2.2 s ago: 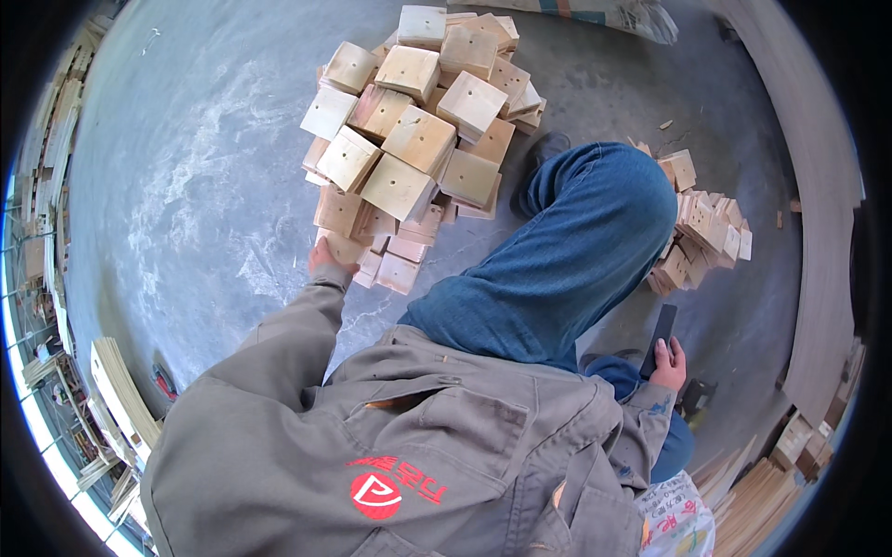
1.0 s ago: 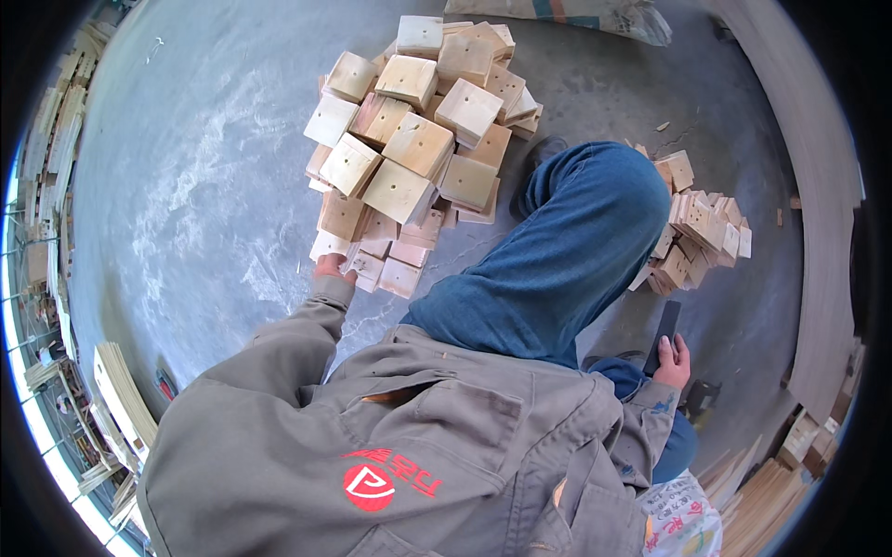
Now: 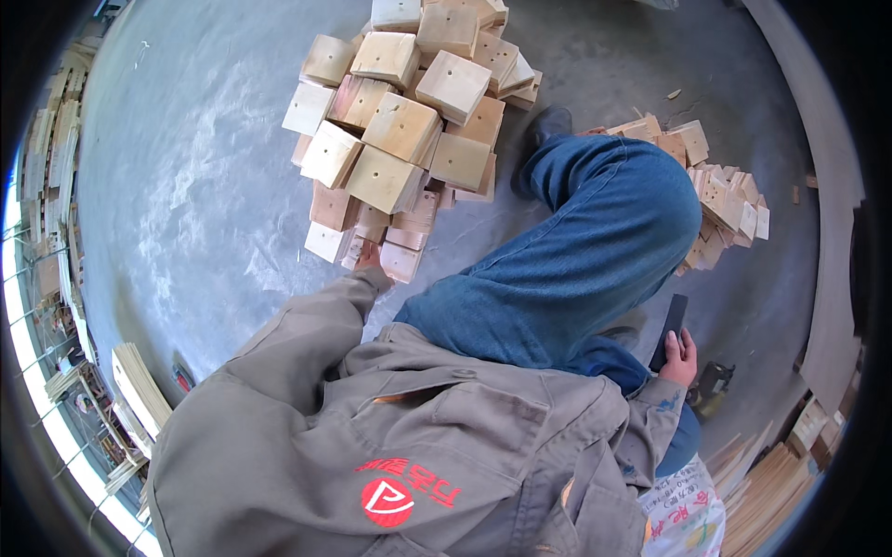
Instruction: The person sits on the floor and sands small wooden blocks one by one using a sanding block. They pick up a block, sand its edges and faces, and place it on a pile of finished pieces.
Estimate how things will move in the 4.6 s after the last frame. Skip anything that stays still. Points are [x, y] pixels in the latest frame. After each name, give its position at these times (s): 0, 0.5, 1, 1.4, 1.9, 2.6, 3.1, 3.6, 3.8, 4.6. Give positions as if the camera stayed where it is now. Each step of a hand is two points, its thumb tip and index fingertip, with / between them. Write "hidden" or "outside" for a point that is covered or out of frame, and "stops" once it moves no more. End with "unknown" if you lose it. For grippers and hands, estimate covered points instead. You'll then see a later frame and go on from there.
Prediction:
dark gray sanding block: [670, 330] [670, 330] [668, 326] [669, 315] [691, 326] [697, 329] [700, 326] [700, 324] [696, 320] [692, 320]
plywood block with a red streak: hidden hidden hidden hidden [637, 182] [637, 182] [618, 166] [605, 176] [645, 211] [693, 297]
left hand: [391, 281]/[370, 237] [390, 274]/[371, 238] [391, 276]/[374, 238] [390, 268]/[380, 244] [415, 212]/[414, 204] [664, 141]/[689, 98] [596, 181]/[592, 120] [592, 182]/[579, 145] [632, 186]/[612, 183] [672, 251]/[667, 260]
right hand: [672, 334]/[682, 327] [671, 334]/[682, 329] [670, 331]/[682, 325] [668, 322]/[681, 315] [686, 334]/[699, 326] [694, 338]/[705, 331] [690, 338]/[705, 330] [690, 335]/[706, 327] [690, 330]/[706, 324] [682, 334]/[704, 314]

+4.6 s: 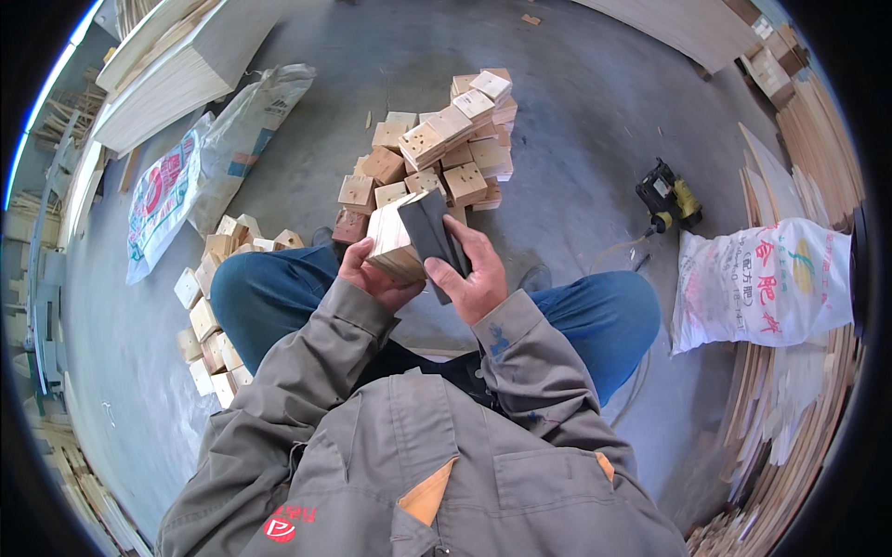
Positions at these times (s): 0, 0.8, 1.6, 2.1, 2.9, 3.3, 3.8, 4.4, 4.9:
dark gray sanding block: [436, 242] [474, 223] [468, 224] [467, 230] [429, 231] [477, 216] [452, 226] stops
plywood block with a red streak: [397, 240] [413, 234] [423, 225] [411, 233] [403, 247] [415, 247] stops
left hand: [367, 238]/[404, 234] [369, 240]/[409, 231] [398, 243]/[405, 225] [402, 245]/[416, 225] [416, 255]/[394, 236] [420, 259]/[394, 232] stops
right hand: [434, 263]/[452, 220] [466, 226]/[486, 208] [484, 219]/[467, 213] [481, 222]/[469, 219] [433, 259]/[443, 215] [470, 231]/[493, 201] [448, 251]/[464, 212] [452, 253]/[464, 210] [455, 255]/[462, 211]

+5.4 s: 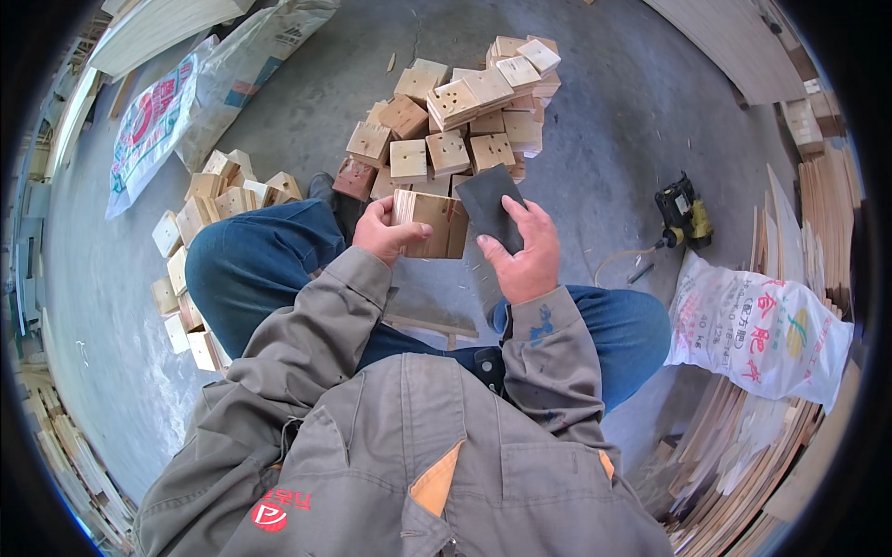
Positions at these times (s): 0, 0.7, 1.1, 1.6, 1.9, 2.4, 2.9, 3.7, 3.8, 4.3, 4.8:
dark gray sanding block: [492, 210] [490, 208] [485, 214] [492, 209] [461, 238] [498, 220] [493, 217] [472, 219] [468, 221] [512, 216] [472, 231]
plywood block with a red streak: [429, 226] [432, 227] [425, 227] [426, 220] [403, 202] [401, 199] [434, 215] [434, 242] [429, 242] [441, 219] [415, 208]
left hand: [428, 229]/[404, 198] [432, 235]/[405, 196] [423, 231]/[400, 198] [421, 221]/[401, 196] [393, 205]/[386, 188] [407, 212]/[371, 174] [436, 253]/[410, 185] [444, 276]/[433, 204] [439, 277]/[427, 207] [426, 243]/[411, 182] [391, 214]/[407, 179]
right hand: [483, 243]/[507, 201] [485, 241]/[504, 199] [483, 254]/[493, 210] [485, 242]/[508, 200] [472, 269]/[477, 228] [494, 243]/[519, 203] [486, 239]/[509, 201] [478, 242]/[496, 203] [470, 242]/[487, 206] [514, 219]/[525, 206] [476, 231]/[478, 211]

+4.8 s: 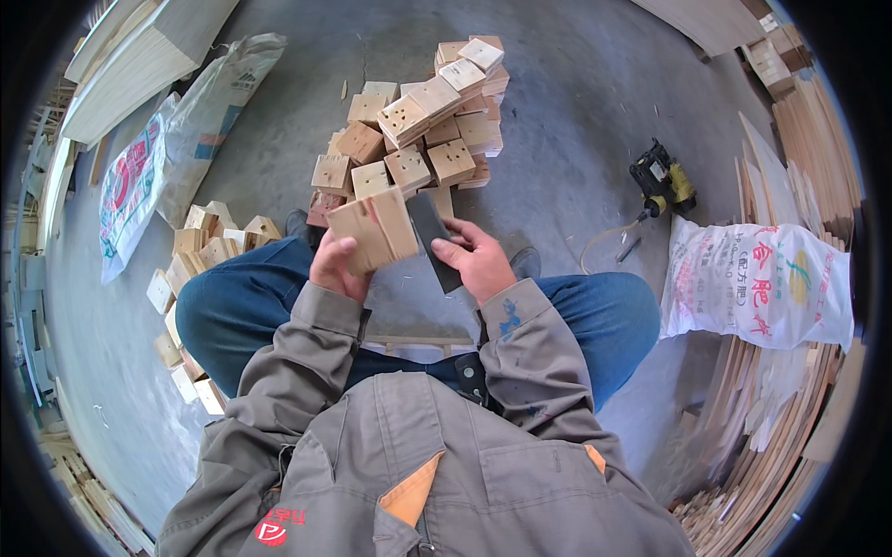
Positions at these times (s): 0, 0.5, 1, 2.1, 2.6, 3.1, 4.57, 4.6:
dark gray sanding block: [435, 242] [445, 240] [451, 233] [466, 231] [469, 233] [476, 244] [488, 228] [487, 229]
plywood block with a red streak: [374, 231] [340, 225] [321, 226] [130, 454] [282, 449] [284, 430] hidden hidden
left hand: [350, 242]/[363, 204] [318, 220]/[340, 209] [322, 220]/[341, 215] [180, 429]/[178, 406] [317, 439]/[318, 436] [324, 419]/[309, 406] [245, 374]/[246, 379] [245, 376]/[246, 381]
right hand: [437, 242]/[440, 221] [446, 241]/[456, 222] [450, 236]/[461, 217] [462, 228]/[472, 207] [464, 233]/[476, 212] [469, 245]/[484, 223] [486, 237]/[500, 216] [484, 238]/[499, 215]

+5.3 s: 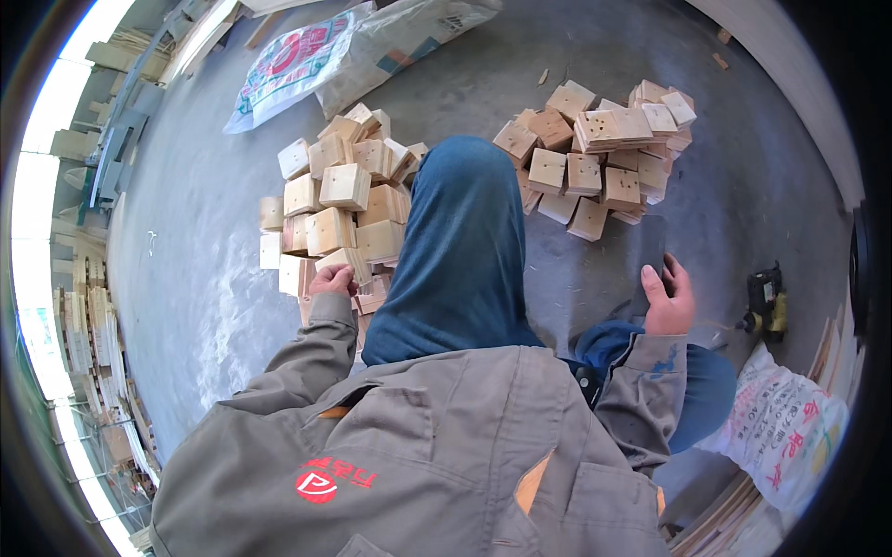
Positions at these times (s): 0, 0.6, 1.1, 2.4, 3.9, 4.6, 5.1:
dark gray sanding block: [652, 262] [646, 262] [632, 249] [642, 256] [644, 253] [644, 252] [657, 259]
light yellowish plywood block: [546, 171] [546, 171] [546, 171] [586, 223] [603, 266] [597, 259] [605, 251]
left hand: [347, 266]/[347, 267] [375, 64]/[371, 58] [523, 177]/[536, 125] [566, 216]/[568, 218] [567, 292]/[593, 220] [564, 285]/[589, 216] [572, 278]/[597, 211]
right hand: [648, 269]/[662, 253] [643, 269]/[661, 255] [627, 260]/[650, 246] [638, 262]/[660, 249] [640, 255]/[658, 246] [642, 266]/[660, 243] [650, 262]/[668, 251]

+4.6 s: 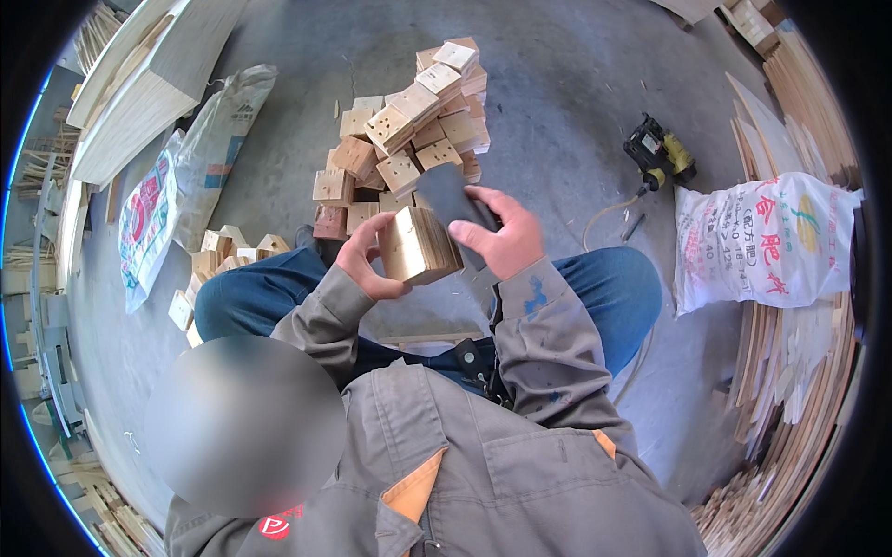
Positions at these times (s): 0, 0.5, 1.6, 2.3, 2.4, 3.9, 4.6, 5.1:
dark gray sanding block: [456, 212] [481, 206] [495, 214] [481, 204] [478, 204] [476, 206] [485, 213] [484, 215]
light yellowish plywood block: [420, 246] [417, 237] [432, 249] [354, 204] [354, 203] [163, 298] [254, 330] [271, 330]
left hand: [405, 287]/[393, 215] [406, 278]/[391, 209] [409, 273]/[421, 229] [322, 213]/[355, 211] [322, 212]/[359, 211] [171, 321]/[153, 303] [252, 342]/[249, 315] [266, 341]/[264, 322]
right hand: [457, 226]/[471, 191] [471, 214]/[490, 190] [492, 220]/[512, 198] [479, 209]/[497, 187] [475, 210]/[494, 186] [471, 219]/[491, 181] [481, 226]/[499, 193] [479, 228]/[498, 194]

